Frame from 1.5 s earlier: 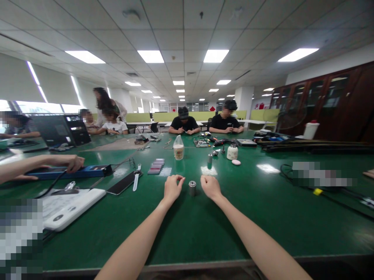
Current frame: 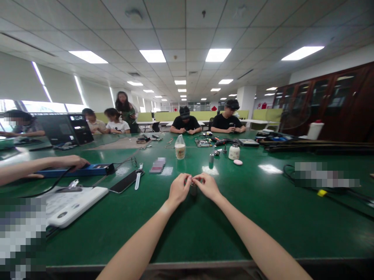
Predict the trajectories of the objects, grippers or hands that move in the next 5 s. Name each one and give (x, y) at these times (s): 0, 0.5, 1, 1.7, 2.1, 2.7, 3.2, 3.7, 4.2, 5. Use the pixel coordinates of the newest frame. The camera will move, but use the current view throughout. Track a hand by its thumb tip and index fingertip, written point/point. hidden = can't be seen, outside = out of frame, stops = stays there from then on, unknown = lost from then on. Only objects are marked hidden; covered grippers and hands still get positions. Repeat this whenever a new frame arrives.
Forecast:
left hand: (190, 177)/(192, 179) (191, 178)/(193, 179) (191, 178)/(192, 179) (192, 179)/(193, 179) (192, 178)/(193, 179) (195, 182)/(195, 181) (183, 179)/(182, 179) (191, 178)/(191, 178) (195, 181)/(196, 181) (184, 174)/(185, 183)
right hand: (194, 178)/(193, 179) (203, 183)/(203, 183) (201, 176)/(200, 177) (195, 180)/(194, 182) (194, 180)/(193, 181) (203, 173)/(205, 178) (202, 175)/(204, 178) (202, 176)/(204, 179) (200, 176)/(201, 180) (193, 180)/(192, 180)

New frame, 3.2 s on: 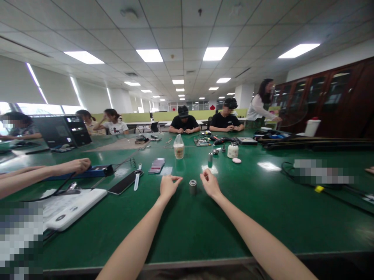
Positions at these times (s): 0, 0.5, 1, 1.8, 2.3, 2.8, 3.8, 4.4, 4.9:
left hand: (182, 178)/(181, 178) (190, 177)/(190, 178) (194, 180)/(194, 181) (183, 174)/(184, 183) (180, 173)/(183, 180) (185, 174)/(186, 182) (193, 181)/(192, 180) (181, 181)/(179, 183) (187, 177)/(188, 178)
right hand: (201, 174)/(203, 177) (201, 175)/(202, 178) (199, 175)/(200, 179) (192, 179)/(191, 179) (204, 182)/(204, 181) (194, 178)/(191, 179) (197, 178)/(193, 178) (198, 184)/(192, 182) (198, 187)/(192, 183)

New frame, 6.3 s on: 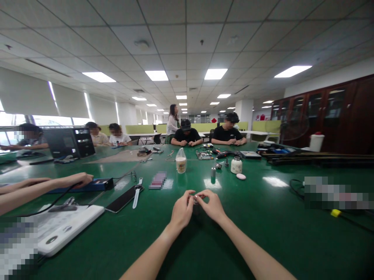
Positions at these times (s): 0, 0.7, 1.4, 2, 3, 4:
left hand: (192, 197)/(196, 193) (185, 202)/(192, 194) (192, 197)/(194, 195) (196, 198)/(196, 198) (194, 197)/(195, 197) (191, 197)/(193, 195)
right hand: (198, 195)/(196, 196) (206, 195)/(205, 195) (194, 202)/(193, 197) (194, 212)/(193, 202) (195, 212)/(193, 202) (198, 199)/(195, 198)

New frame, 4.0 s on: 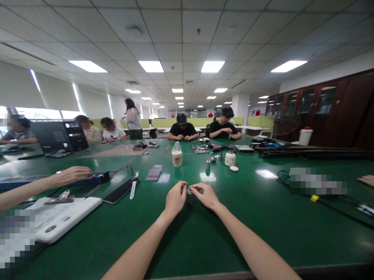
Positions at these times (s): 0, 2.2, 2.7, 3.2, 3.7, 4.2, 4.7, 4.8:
white wireless earbud: hidden hidden (157, 151) (151, 171) (146, 188) stops
right hand: (192, 189)/(190, 188) (192, 187)/(190, 188) (192, 187)/(189, 188) (188, 195)/(189, 189) stops

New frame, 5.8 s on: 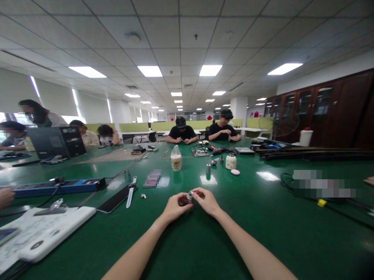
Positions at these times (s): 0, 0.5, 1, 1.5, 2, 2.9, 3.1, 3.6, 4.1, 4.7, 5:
left hand: (193, 206)/(192, 196) (193, 206)/(192, 198) (193, 205)/(192, 198) (193, 206)/(192, 198) (191, 194)/(190, 191) (177, 197)/(176, 197) (180, 192)/(181, 193) (190, 193)/(191, 193) (190, 194)/(192, 193) (185, 193)/(188, 188) (185, 194)/(189, 190)
right hand: (193, 193)/(190, 192) (197, 187)/(195, 187) (201, 195)/(202, 195) (190, 193)/(188, 193) (193, 194)/(189, 192) (188, 204)/(191, 196) (189, 205)/(190, 197) (189, 205)/(190, 197) (188, 205)/(190, 197) (192, 194)/(190, 193) (191, 194)/(191, 194)

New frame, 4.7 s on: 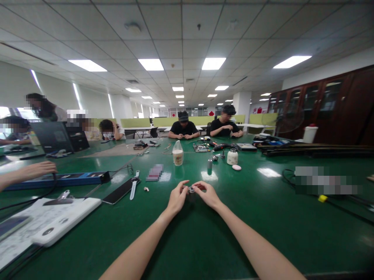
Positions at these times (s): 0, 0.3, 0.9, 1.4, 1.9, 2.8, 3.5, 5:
left hand: (187, 187)/(190, 182) (187, 188)/(191, 184) (196, 196)/(193, 187) (196, 197)/(193, 187) (193, 195)/(191, 186) (190, 184)/(190, 184) (180, 188)/(180, 187) (187, 185)/(191, 185)
right hand: (194, 187)/(192, 187) (193, 187)/(192, 187) (203, 190)/(203, 190) (200, 184)/(198, 184) (190, 185)/(188, 186) (190, 189)/(188, 186) (188, 194)/(187, 188) (189, 193)/(187, 185)

